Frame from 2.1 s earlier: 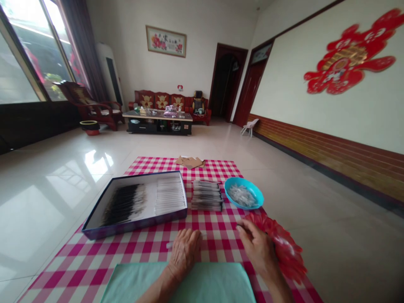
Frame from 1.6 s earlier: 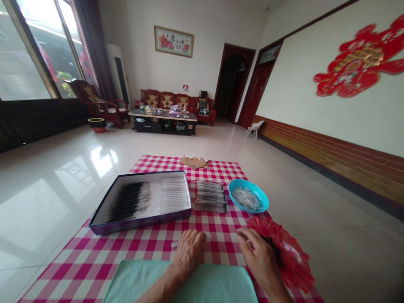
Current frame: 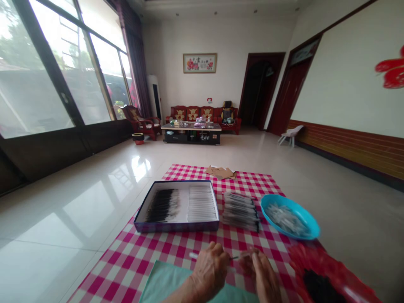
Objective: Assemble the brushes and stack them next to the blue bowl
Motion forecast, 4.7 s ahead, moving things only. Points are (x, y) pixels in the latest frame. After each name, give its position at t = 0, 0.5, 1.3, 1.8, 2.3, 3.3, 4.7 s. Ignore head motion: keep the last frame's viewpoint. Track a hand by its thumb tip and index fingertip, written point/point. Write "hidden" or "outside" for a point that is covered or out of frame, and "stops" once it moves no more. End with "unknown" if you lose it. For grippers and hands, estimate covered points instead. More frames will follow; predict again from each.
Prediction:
translucent white pen barrel: (205, 257) (148, 206) (202, 245) (224, 253) (229, 259) (225, 263) (225, 261)
thin black pen refill: (235, 258) (164, 201) hidden hidden hidden hidden hidden
clear plastic pen cap: hidden hidden hidden hidden (238, 260) (268, 251) hidden
left hand: (223, 260)/(225, 266) (165, 205)/(165, 209) (220, 248)/(217, 252) (218, 232)/(221, 245) (232, 261)/(231, 266) (229, 252)/(234, 258) (228, 253)/(234, 255)

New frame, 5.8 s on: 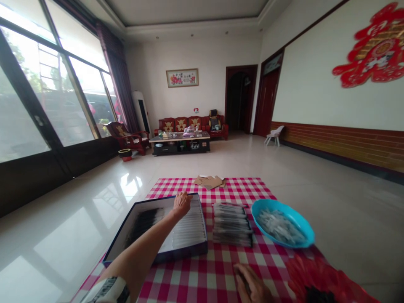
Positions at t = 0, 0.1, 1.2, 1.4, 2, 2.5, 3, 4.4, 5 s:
translucent white pen barrel: hidden hidden (237, 240) (239, 242) (223, 280) (207, 292) stops
left hand: (189, 198)/(192, 200) (189, 198)/(192, 199) (236, 233)/(236, 234) (239, 243)/(238, 245) (217, 281)/(217, 284) (225, 287)/(229, 289) (224, 289)/(228, 291) stops
right hand: (240, 275)/(234, 266) (240, 274)/(234, 266) (242, 276)/(233, 270) (245, 274)/(237, 265) (240, 277)/(234, 280) (235, 279)/(231, 285) (234, 288)/(229, 272) (234, 286)/(231, 271) (238, 282)/(235, 276)

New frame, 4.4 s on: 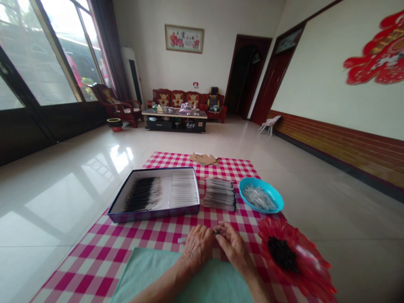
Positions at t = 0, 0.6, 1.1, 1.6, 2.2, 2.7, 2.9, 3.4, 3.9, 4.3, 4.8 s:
translucent white pen barrel: (197, 238) (198, 238) (196, 237) (199, 236) (193, 237) (188, 240) (183, 237) (126, 187) (134, 192) (206, 226) (208, 236)
thin black pen refill: hidden hidden hidden hidden (269, 232) (225, 239) (218, 238) (147, 184) hidden hidden hidden
left hand: (210, 236)/(213, 238) (210, 235)/(213, 238) (210, 235)/(214, 235) (211, 238)/(217, 237) (212, 238)/(218, 235) (217, 241)/(217, 247) (211, 240)/(209, 246) (151, 187)/(149, 190) (158, 188)/(161, 189) (194, 206)/(195, 207) (207, 233)/(209, 234)
right hand: (219, 233)/(218, 225) (223, 231)/(220, 228) (280, 241)/(277, 237) (224, 236)/(219, 231) (273, 231)/(269, 230) (239, 234)/(235, 234) (233, 235)/(230, 234) (225, 236)/(225, 229) (225, 237)/(224, 230) (225, 240)/(217, 235) (224, 235)/(221, 240)

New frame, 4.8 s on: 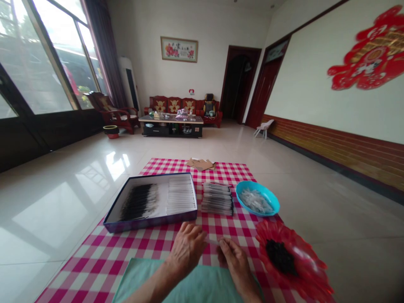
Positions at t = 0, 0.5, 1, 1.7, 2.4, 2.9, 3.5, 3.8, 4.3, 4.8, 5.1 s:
translucent white pen barrel: (206, 242) (214, 253) (213, 248) (218, 249) (217, 249) (219, 258) (220, 252) (219, 247) (220, 254) (220, 247) (220, 252)
left hand: (205, 239)/(206, 240) (217, 252)/(214, 265) (215, 248)/(213, 261) (221, 249)/(218, 264) (218, 251)/(222, 242) (221, 252)/(222, 267) (222, 252)/(223, 267) (222, 250)/(221, 262) (220, 252)/(222, 266) (222, 249)/(222, 257) (219, 249)/(222, 266)
right hand: (222, 240)/(219, 246) (224, 244)/(221, 249) (225, 242)/(219, 242) (228, 241)/(223, 243) (226, 241)/(223, 238) (231, 242)/(225, 238) (229, 244)/(224, 244) (229, 240)/(222, 235) (229, 243)/(224, 241) stops

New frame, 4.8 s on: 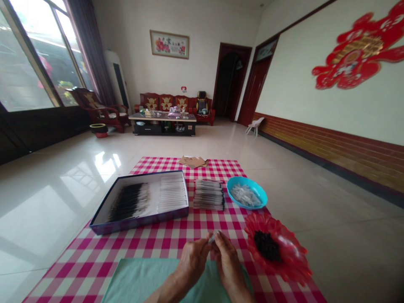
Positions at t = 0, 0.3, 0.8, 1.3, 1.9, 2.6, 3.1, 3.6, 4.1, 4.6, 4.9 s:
translucent white pen barrel: (210, 242) (211, 246) (203, 255) (183, 239) (189, 239) (173, 205) hidden hidden hidden hidden hidden
translucent white pen barrel: hidden hidden hidden hidden hidden hidden (208, 209) (205, 224) (200, 234) (188, 237) (188, 238)
clear plastic pen cap: (216, 238) (216, 237) (212, 257) (244, 237) (246, 196) hidden hidden hidden hidden hidden hidden
left hand: (212, 243)/(213, 251) (209, 243)/(212, 259) (204, 257)/(204, 257) (186, 239)/(180, 249) (195, 240)/(197, 244) (176, 204)/(178, 205) (185, 222)/(188, 226) (188, 238)/(190, 245) (190, 237)/(196, 234) (198, 237)/(201, 234) (202, 237)/(203, 240)
right hand: (217, 236)/(214, 235) (219, 236)/(213, 236) (214, 252)/(203, 268) (243, 245)/(238, 234) (247, 197)/(244, 190) (214, 253)/(206, 247) (211, 222)/(208, 210) (213, 226)/(209, 223) (208, 234)/(209, 223) (209, 233)/(208, 234) (209, 233)/(208, 235)

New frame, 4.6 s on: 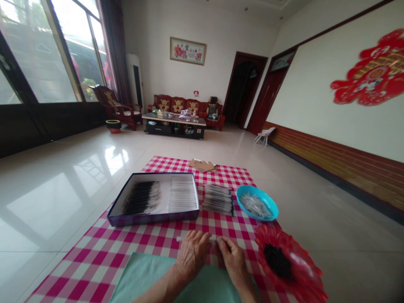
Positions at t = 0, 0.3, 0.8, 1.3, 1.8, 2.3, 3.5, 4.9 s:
right hand: (220, 238)/(217, 240) (219, 239)/(217, 241) (219, 243)/(218, 237) (220, 243)/(217, 240) (220, 242)/(217, 240) (221, 240)/(217, 239) (220, 241)/(217, 241) (275, 242)/(271, 236)

